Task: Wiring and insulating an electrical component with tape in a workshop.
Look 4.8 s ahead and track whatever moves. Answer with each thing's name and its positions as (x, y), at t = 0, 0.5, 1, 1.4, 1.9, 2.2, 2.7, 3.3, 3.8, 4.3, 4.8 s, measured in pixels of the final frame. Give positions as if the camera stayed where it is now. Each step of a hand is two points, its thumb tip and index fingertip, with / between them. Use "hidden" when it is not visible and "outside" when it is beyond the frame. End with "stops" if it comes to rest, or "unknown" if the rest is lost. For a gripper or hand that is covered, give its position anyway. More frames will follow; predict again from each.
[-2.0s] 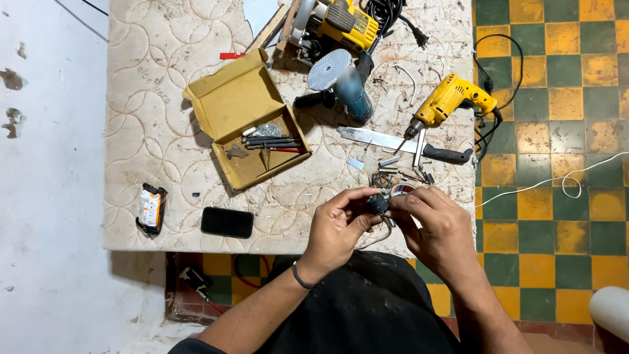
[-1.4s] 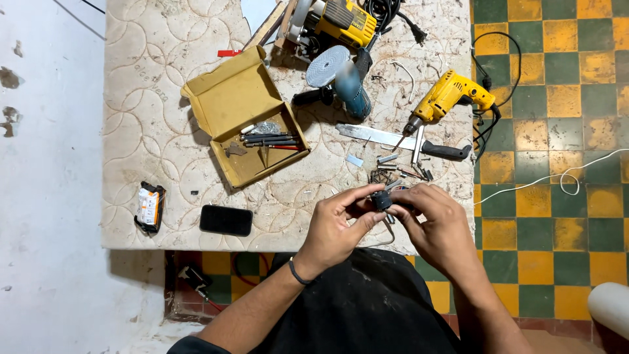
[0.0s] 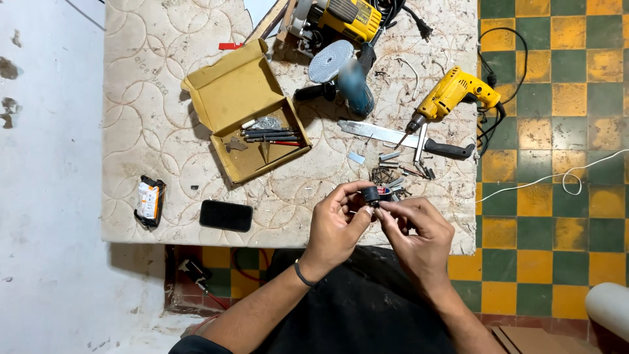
small black electrical component with white wires: (371, 195) (378, 210) (397, 200) (401, 193) (426, 188) (421, 192) (420, 192) (411, 202) (397, 198) (396, 204) (388, 211)
roll of black electrical tape: (383, 195) (363, 212) (384, 207) (387, 189) (403, 186) (400, 189) (401, 188) (394, 198) (391, 211) (393, 223) (391, 232)
left hand: (370, 210)/(371, 184) (370, 220)/(382, 194) (376, 218)/(379, 203) (382, 202)/(365, 181) (400, 206)/(397, 198) (405, 213)/(399, 208) (401, 212)/(396, 209) (379, 207)/(378, 207) (373, 214)/(370, 211) (376, 221)/(379, 199) (380, 234)/(395, 194)
right hand: (382, 211)/(383, 202) (384, 216)/(384, 217) (398, 208)/(392, 215) (403, 202)/(400, 205) (420, 198)/(414, 198) (414, 203)/(411, 203) (414, 201)/(413, 197) (415, 207)/(410, 213) (407, 206)/(404, 210) (403, 206)/(398, 211) (396, 216)/(396, 218)

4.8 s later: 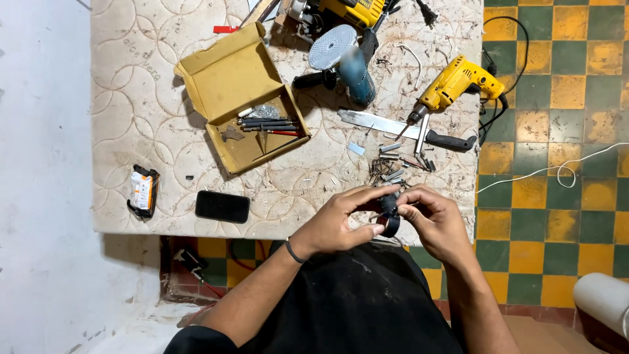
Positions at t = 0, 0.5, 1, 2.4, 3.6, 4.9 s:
small black electrical component with white wires: (387, 204) (379, 206) (378, 198) (385, 205) (398, 211) (414, 231)
roll of black electrical tape: (390, 225) (384, 224) (401, 227) (401, 212) (426, 231) (440, 232)
left hand: (380, 228)/(396, 187) (383, 216)/(394, 187) (392, 212)/(394, 184) (401, 214)/(398, 192) (409, 235)/(408, 201) (418, 248)/(437, 228)
right hand: (395, 209)/(395, 211) (398, 216)/(398, 214) (398, 247)/(396, 239) (389, 227)/(387, 219) (428, 247)/(423, 244) (459, 249)/(431, 237)

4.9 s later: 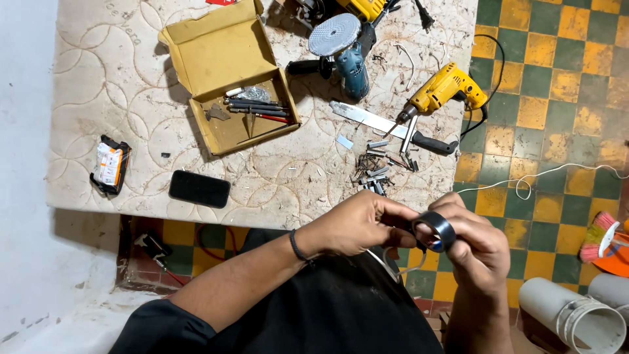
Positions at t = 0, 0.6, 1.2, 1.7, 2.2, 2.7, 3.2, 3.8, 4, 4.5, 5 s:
small black electrical component with white wires: (405, 228) (386, 235) (404, 222) (417, 227) (415, 234) (405, 243) (400, 237) (380, 233) (384, 233) (395, 233) (365, 205)
roll of black electrical tape: (433, 231) (410, 232) (429, 217) (430, 208) (422, 213) (409, 215) (411, 210) (399, 215) (402, 217) (408, 220) (384, 222)
left hand: (408, 245)/(428, 226) (401, 250)/(407, 247) (415, 239)/(427, 224) (400, 227)/(409, 226) (406, 245)/(410, 231) (400, 260)/(393, 252) (395, 253)/(386, 230) (369, 238)/(381, 225) (374, 242)/(383, 230) (390, 245)/(401, 208) (371, 215)/(373, 196)
right hand: (452, 250)/(423, 235) (428, 243)/(399, 238) (446, 239)/(425, 228) (429, 232)/(423, 209) (430, 232)/(419, 211) (416, 230)/(404, 212) (410, 231)/(411, 203) (382, 247)/(402, 224) (379, 238)/(405, 226) (395, 236)/(412, 228) (377, 242)/(386, 233)

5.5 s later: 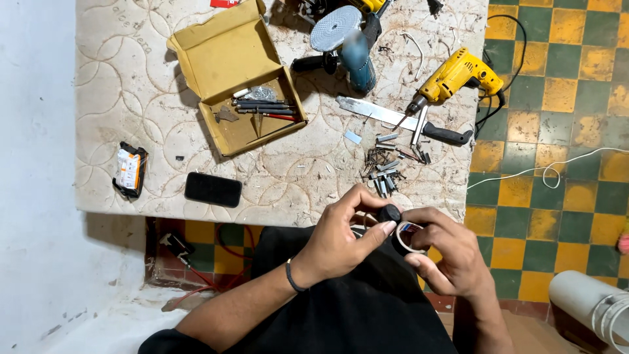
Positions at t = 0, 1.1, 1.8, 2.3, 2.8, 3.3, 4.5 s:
small black electrical component with white wires: (388, 214) (361, 204) (346, 189) (339, 190) (328, 189) (348, 209) (359, 214)
roll of black electrical tape: (409, 238) (386, 217) (371, 201) (361, 209) (364, 207) (367, 204) (375, 210)
left hand: (389, 228)/(385, 212) (379, 226)/(353, 201) (362, 204)/(336, 190) (360, 203)/(336, 182) (347, 197)/(326, 182) (353, 223)/(352, 196) (359, 226)/(355, 208)
right hand: (408, 254)/(419, 253) (387, 236)/(397, 202) (372, 216)/(379, 202) (356, 212)/(357, 208) (347, 206)/(343, 207) (374, 201)/(384, 197) (373, 227)/(378, 224)

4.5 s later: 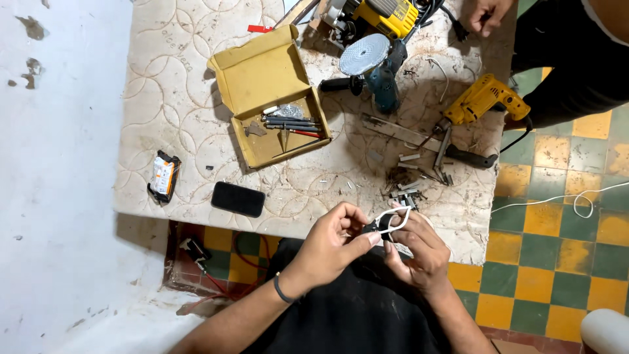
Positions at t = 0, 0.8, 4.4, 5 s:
roll of black electrical tape: (387, 226) (389, 239) hidden hidden
right hand: (386, 242)/(390, 240) (390, 256)/(389, 256) unknown

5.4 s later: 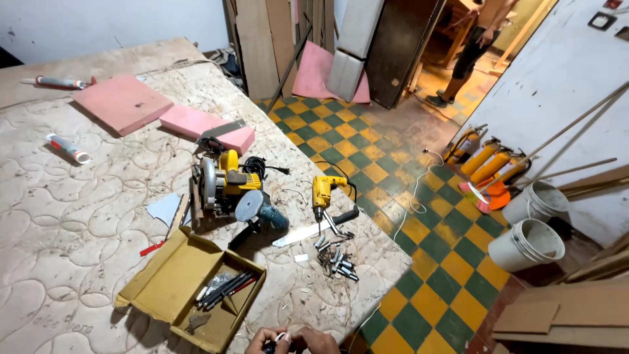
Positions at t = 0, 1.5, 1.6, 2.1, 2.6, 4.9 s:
small black electrical component with white wires: (270, 346) (302, 326) (302, 329) (312, 327) (332, 306) hidden
roll of black electrical tape: hidden (320, 331) (329, 343) (330, 341) (355, 320) hidden
left hand: (284, 338)/(278, 345) (290, 327)/(312, 316) (308, 336)/(314, 318) (320, 343)/(308, 333) (341, 318)/(339, 300) unknown
right hand: (292, 342)/(292, 348) (314, 341)/(319, 329) (314, 345)/(319, 335) (335, 347)/(329, 346) (365, 333)/(358, 325) unknown

